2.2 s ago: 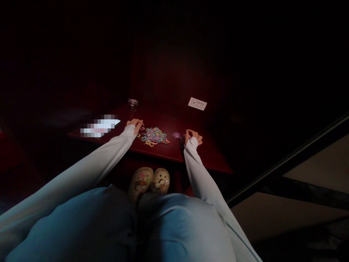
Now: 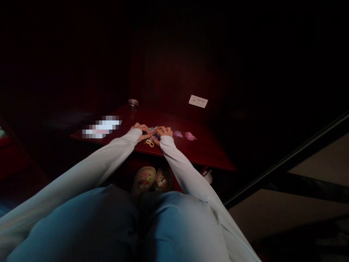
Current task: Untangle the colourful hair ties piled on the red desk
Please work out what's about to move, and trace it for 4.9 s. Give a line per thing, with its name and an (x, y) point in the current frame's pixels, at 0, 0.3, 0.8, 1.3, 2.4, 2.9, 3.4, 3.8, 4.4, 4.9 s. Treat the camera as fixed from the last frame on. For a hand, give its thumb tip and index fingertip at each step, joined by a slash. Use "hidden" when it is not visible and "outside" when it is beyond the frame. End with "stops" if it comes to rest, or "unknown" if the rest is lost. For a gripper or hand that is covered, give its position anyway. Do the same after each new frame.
pink hair tie: hidden hidden hidden (153, 137) (173, 130) (194, 137) hidden hidden hidden hidden
left hand: (151, 135)/(149, 136) (150, 137)/(149, 137) (149, 137)/(149, 136) (150, 138)/(149, 137) (149, 133)/(148, 134) (149, 134)/(148, 135) (144, 125)/(148, 128) (145, 123)/(150, 127) (151, 133)/(151, 130) (150, 136)/(152, 132)
right hand: (152, 138)/(152, 134) (152, 139)/(152, 136) (155, 135)/(155, 134) (152, 139)/(152, 137) (174, 128)/(174, 130) (196, 134)/(195, 136) (192, 128)/(186, 131) (158, 133)/(154, 139) (154, 140)/(153, 139) (151, 141)/(152, 140)

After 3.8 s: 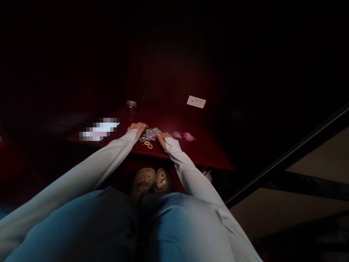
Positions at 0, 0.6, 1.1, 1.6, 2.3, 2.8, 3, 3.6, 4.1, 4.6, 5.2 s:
pink hair tie: hidden hidden hidden hidden hidden hidden (158, 135) (181, 134) hidden hidden hidden
left hand: (144, 124)/(148, 129) (150, 135)/(150, 132) (149, 138)/(150, 133) (149, 137)/(150, 133) (153, 137)/(153, 136) (152, 135)/(153, 136) (152, 134)/(153, 135) (151, 132)/(152, 132) (145, 132)/(146, 133) (147, 136)/(149, 134) (149, 138)/(153, 136)
right hand: (156, 134)/(153, 140) (152, 141)/(152, 141) (150, 143)/(151, 142) (153, 139)/(153, 140) (156, 135)/(155, 135) (154, 137)/(154, 136) (158, 134)/(158, 135) (182, 130)/(182, 134) (167, 133)/(163, 140) (163, 135)/(161, 137) (158, 138)/(158, 137)

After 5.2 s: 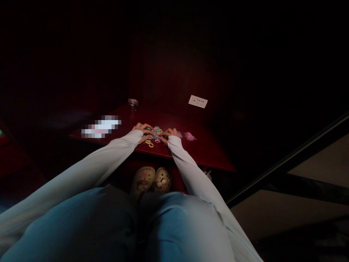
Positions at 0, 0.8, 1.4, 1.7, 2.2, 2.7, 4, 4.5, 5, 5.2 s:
purple hair tie: hidden hidden hidden hidden (159, 136) (167, 130) hidden hidden hidden hidden
pink hair tie: hidden hidden hidden hidden hidden hidden (165, 131) (195, 134) hidden hidden
right hand: (159, 137)/(159, 135) (159, 137)/(158, 137) (159, 136)/(158, 136) (156, 137)/(157, 137) (157, 136)/(158, 137) (167, 127)/(166, 132) (165, 131)/(163, 130) (196, 134)/(196, 133) (186, 134)/(185, 131) (182, 133)/(180, 130)

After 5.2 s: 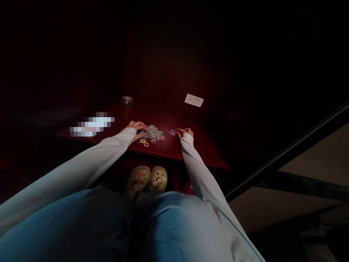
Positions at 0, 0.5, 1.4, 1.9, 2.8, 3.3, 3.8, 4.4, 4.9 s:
pink hair tie: hidden hidden hidden (158, 136) (183, 129) hidden hidden hidden hidden
right hand: (178, 132)/(176, 129) (177, 131)/(177, 129) (156, 135)/(156, 134) (156, 135)/(156, 136) (186, 126)/(182, 132) (157, 129)/(156, 128) (148, 134)/(148, 134) (149, 134)/(149, 135) (155, 130)/(155, 131)

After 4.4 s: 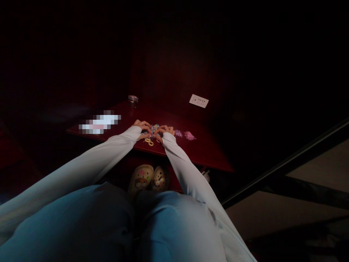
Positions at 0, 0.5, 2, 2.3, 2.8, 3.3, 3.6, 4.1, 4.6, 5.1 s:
right hand: (153, 134)/(153, 134) (159, 129)/(159, 130) (182, 126)/(180, 130) (164, 129)/(162, 134) (162, 129)/(160, 134) (162, 131)/(161, 133) (159, 132)/(160, 133) (162, 128)/(162, 130) (156, 129)/(156, 131) (153, 131)/(154, 133)

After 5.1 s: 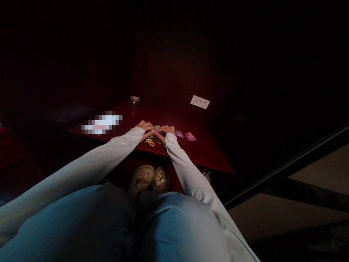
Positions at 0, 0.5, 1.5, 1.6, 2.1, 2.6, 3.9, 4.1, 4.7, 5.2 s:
pink hair tie: hidden hidden (159, 131) (159, 130) (163, 128) (185, 130) hidden hidden hidden hidden
right hand: (154, 131)/(155, 133) (159, 128)/(157, 131) (158, 130)/(158, 131) (159, 130)/(159, 130) (163, 127)/(162, 130) (185, 129)/(184, 132) (179, 134)/(176, 131) (182, 134)/(179, 136) (178, 137)/(176, 135) (180, 135)/(176, 134)

